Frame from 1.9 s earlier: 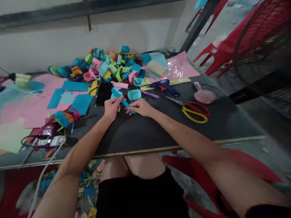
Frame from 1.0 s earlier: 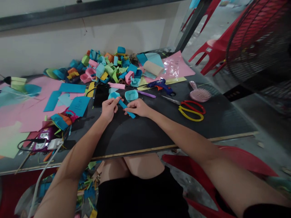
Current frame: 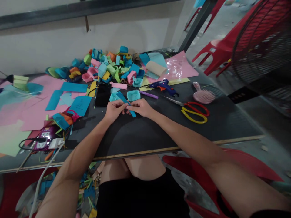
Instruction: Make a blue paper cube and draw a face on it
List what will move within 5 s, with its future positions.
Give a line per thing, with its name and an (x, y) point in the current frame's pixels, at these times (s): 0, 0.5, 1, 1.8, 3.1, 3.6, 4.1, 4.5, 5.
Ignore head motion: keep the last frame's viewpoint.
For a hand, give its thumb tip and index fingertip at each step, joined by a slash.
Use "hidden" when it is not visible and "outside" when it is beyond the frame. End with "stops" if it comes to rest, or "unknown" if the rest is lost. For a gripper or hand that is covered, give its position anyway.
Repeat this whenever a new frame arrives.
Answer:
blue paper strip: (126, 104) (130, 109) (130, 109) (128, 107) (126, 106) (126, 105) (127, 105) (127, 103) (129, 105)
left hand: (129, 105)/(126, 108) (124, 104)/(130, 100) (123, 105)/(129, 101) (123, 103)/(127, 102) (123, 99)/(122, 102) (123, 98)/(123, 103) (123, 99)/(124, 100) (124, 104)/(123, 98) (126, 106)/(123, 105)
right hand: (126, 109)/(127, 111) (127, 109)/(125, 109) (125, 108)/(124, 109) (126, 113)/(126, 112) (125, 109)/(125, 111) (126, 109)/(125, 111) (126, 109)/(127, 112) (128, 105)/(128, 108) (131, 97)/(128, 108)

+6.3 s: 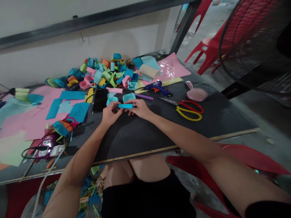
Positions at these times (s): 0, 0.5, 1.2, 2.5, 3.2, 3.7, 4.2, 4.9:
blue paper strip: (126, 106) (116, 104) (122, 110) (127, 113) (125, 113) (125, 113) (123, 110) (124, 111)
left hand: (122, 109)/(121, 105) (118, 104)/(118, 105) (124, 108)/(123, 110) (121, 109)/(125, 105) (119, 111)/(127, 104) (119, 111)/(124, 104) (121, 105)/(122, 110) (120, 105)/(122, 110)
right hand: (125, 108)/(122, 104) (124, 109)/(122, 108) (123, 113)/(122, 115) (123, 113)/(123, 115) (123, 118)/(122, 118) (125, 119)/(122, 118) (125, 115)/(124, 118) (124, 116)/(123, 118)

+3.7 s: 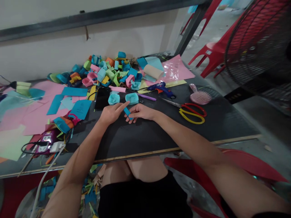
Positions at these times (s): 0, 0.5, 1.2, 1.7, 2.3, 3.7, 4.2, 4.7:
blue paper strip: (127, 112) (126, 109) (126, 110) (125, 109) (125, 107) (125, 107) (125, 106) (127, 108)
left hand: (121, 110)/(127, 103) (123, 104)/(125, 108) (123, 104)/(124, 108) (122, 104)/(123, 106) (123, 101)/(123, 102) (122, 101)/(123, 106) (122, 101)/(123, 103) (125, 105)/(126, 98)
right hand: (127, 118)/(124, 117) (127, 114)/(126, 117) (126, 115)/(125, 117) (126, 114)/(125, 117) (125, 112)/(122, 113) (125, 113)/(124, 115) (126, 111)/(122, 110) (126, 112)/(125, 114)

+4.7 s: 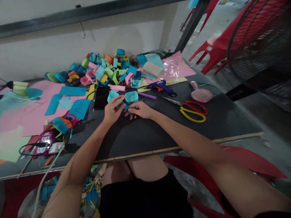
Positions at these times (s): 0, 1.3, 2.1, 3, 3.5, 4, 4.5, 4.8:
blue paper strip: (126, 107) (130, 108) (128, 108) (122, 103) (127, 109) (125, 104) (128, 109) (127, 107)
left hand: (125, 104)/(126, 97) (127, 108)/(129, 101) (131, 110)/(127, 106) (120, 101)/(120, 101) (125, 104)/(124, 107) (126, 106)/(124, 109) (127, 109)/(127, 105) (128, 108)/(128, 105)
right hand: (126, 111)/(125, 114) (128, 105)/(126, 104) (129, 103)/(127, 100) (131, 101)/(130, 100) (126, 108)/(126, 109) (130, 108)/(129, 108) (131, 102)/(129, 103) (131, 102)/(127, 102)

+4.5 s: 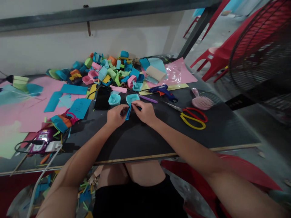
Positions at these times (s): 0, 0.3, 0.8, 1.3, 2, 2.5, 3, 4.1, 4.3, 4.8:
blue paper strip: (129, 111) (128, 109) (127, 106) (127, 105) (127, 106) (126, 106) (126, 107) (128, 107) stops
left hand: (128, 111)/(128, 107) (129, 110)/(129, 107) (127, 108)/(128, 107) (124, 105)/(124, 106) (125, 107)/(125, 107) (125, 107)/(123, 106) (125, 107)/(126, 106) (127, 107)/(126, 106) stops
right hand: (132, 104)/(130, 105) (132, 105)/(128, 104) (130, 109)/(125, 104) (130, 106)/(126, 104) (130, 106)/(127, 106) (130, 107)/(126, 106) (129, 109)/(125, 108) (129, 107)/(129, 109) stops

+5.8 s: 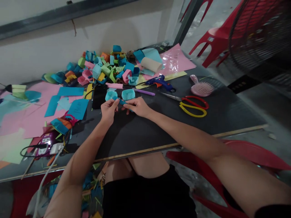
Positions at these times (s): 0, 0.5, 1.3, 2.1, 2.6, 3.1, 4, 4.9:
blue paper strip: (121, 103) (124, 102) (126, 106) (128, 105) (127, 105) stops
left hand: (120, 99)/(118, 105) (122, 101)/(120, 105) (121, 105)/(125, 102) (125, 106)/(128, 96) (123, 104)/(125, 102) (122, 102)/(124, 104) (123, 104)/(123, 106) (123, 105)/(123, 102)
right hand: (123, 106)/(122, 109) (123, 105)/(122, 109) (124, 105)/(125, 112) (128, 100)/(123, 101) (126, 102)/(122, 105) (124, 106)/(122, 106) (124, 108)/(123, 112) (124, 106)/(124, 111)

